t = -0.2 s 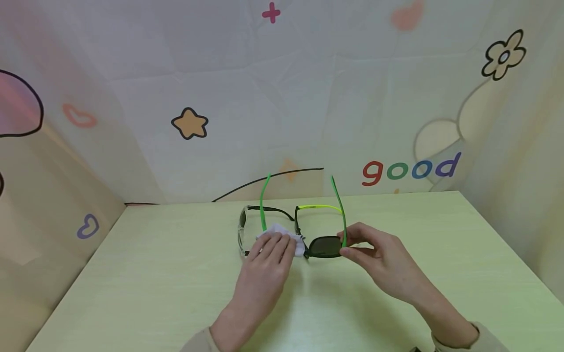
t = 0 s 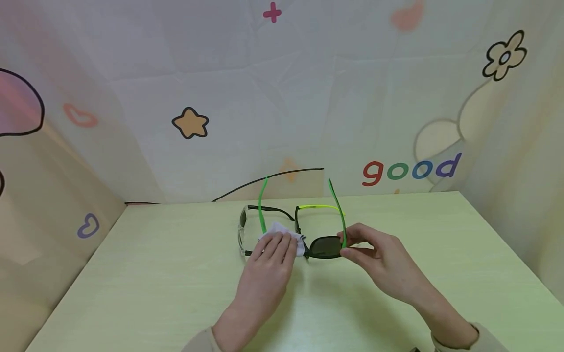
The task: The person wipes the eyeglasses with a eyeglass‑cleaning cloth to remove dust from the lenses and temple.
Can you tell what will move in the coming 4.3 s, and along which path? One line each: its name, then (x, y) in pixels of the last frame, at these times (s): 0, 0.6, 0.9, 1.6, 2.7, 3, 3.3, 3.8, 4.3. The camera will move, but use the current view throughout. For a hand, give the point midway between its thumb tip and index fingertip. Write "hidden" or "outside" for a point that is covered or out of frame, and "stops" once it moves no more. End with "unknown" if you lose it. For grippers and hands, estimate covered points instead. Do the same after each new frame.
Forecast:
green-armed sunglasses: (306, 245) (307, 246) (308, 247) (310, 247) (328, 257) (332, 262) (335, 265) (345, 270) (346, 269)
white cleaning cloth: (283, 235) (285, 238) (288, 241) (292, 244) (312, 267) (317, 273) (322, 280) (321, 294) (329, 304)
left hand: (291, 243) (291, 245) (292, 247) (295, 248) (307, 267) (309, 273) (312, 278) (306, 288) (313, 298)
right hand: (338, 244) (337, 243) (338, 242) (338, 237) (342, 222) (342, 221) (342, 222) (343, 225) (342, 227)

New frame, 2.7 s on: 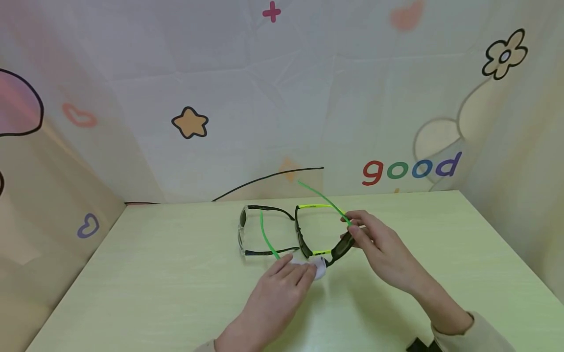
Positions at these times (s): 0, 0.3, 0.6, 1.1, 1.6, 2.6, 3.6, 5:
green-armed sunglasses: (328, 256) (332, 261) (335, 265) (345, 269) (346, 268) (335, 249) (348, 248) (342, 246)
white cleaning cloth: (312, 267) (317, 273) (322, 280) (321, 293) (329, 303) (327, 282) (311, 282) (326, 281)
left hand: (307, 267) (309, 273) (312, 278) (306, 288) (313, 298) (310, 281) (297, 280) (315, 277)
right hand: (342, 221) (342, 221) (342, 221) (343, 224) (342, 227) (333, 230) (341, 229) (337, 228)

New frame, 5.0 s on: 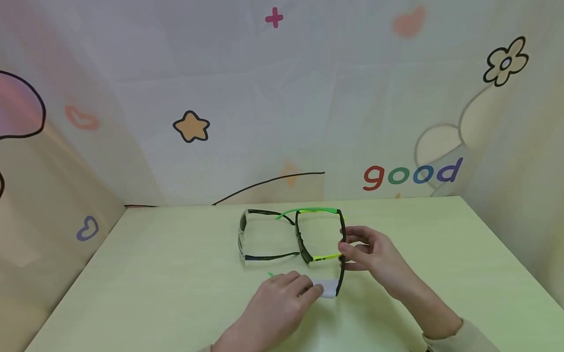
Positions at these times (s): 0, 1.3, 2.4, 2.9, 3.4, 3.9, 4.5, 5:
green-armed sunglasses: (343, 252) (352, 251) (352, 251) (345, 250) (346, 252) (355, 250) (361, 253) (356, 261)
white cleaning cloth: (326, 287) (311, 292) (318, 293) (330, 289) (330, 291) (310, 286) (276, 250) (274, 243)
left hand: (315, 284) (301, 286) (309, 285) (320, 283) (319, 286) (300, 278) (273, 246) (271, 239)
right hand: (338, 234) (346, 231) (346, 232) (341, 231) (341, 232) (349, 230) (353, 232) (347, 239)

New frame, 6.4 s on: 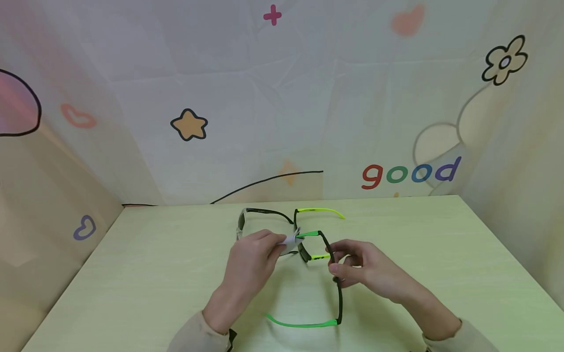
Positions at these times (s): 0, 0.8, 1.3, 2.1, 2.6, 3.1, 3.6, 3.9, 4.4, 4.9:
green-armed sunglasses: (336, 274) (341, 272) (346, 267) (339, 271) (349, 263) (340, 270) (344, 269) (345, 271) (341, 265) (345, 265)
white cleaning cloth: (288, 242) (293, 245) (282, 247) (288, 247) (274, 245) (288, 244) (280, 242) (273, 230) (294, 237) (287, 236)
left hand: (287, 240) (290, 240) (282, 242) (286, 241) (273, 241) (286, 238) (281, 231) (274, 223) (292, 233) (284, 235)
right hand: (326, 257) (331, 255) (336, 249) (329, 252) (340, 244) (329, 251) (334, 250) (334, 252) (333, 246) (336, 245)

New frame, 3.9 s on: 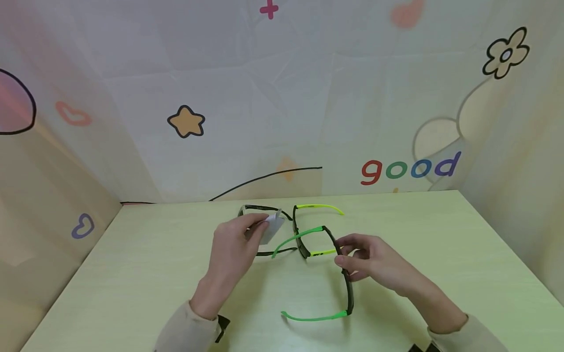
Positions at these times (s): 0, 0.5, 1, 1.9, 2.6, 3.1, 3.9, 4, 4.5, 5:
green-armed sunglasses: (344, 267) (340, 263) (343, 263) (339, 269) (345, 265) (346, 266) (339, 280) (342, 276) (356, 263) (369, 244)
white cleaning cloth: (272, 227) (292, 234) (286, 233) (296, 237) (291, 232) (290, 233) (304, 245) (300, 245) (285, 244) (280, 247)
left hand: (272, 220) (291, 230) (283, 232) (293, 233) (285, 233) (283, 234) (296, 241) (292, 241) (278, 242) (273, 243)
right hand: (333, 248) (332, 242) (335, 242) (328, 249) (334, 244) (336, 243) (327, 257) (332, 254) (348, 242) (364, 228)

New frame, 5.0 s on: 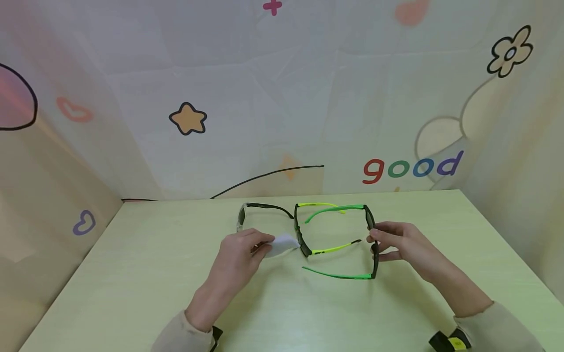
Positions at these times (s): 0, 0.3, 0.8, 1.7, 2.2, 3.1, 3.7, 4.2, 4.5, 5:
green-armed sunglasses: (373, 242) (380, 238) (383, 236) (376, 229) (370, 227) stops
white cleaning cloth: (282, 244) (282, 248) (284, 256) (287, 262) (289, 264) (289, 268) (289, 269) (287, 269) (287, 268) (287, 256)
left hand: (274, 241) (276, 244) (276, 251) (279, 259) (281, 260) (281, 262) (281, 262) (281, 262) (280, 261) (279, 252)
right hand: (365, 227) (372, 226) (375, 226) (373, 215) (345, 224) (310, 250) (310, 251) (314, 245) (316, 244) (319, 234)

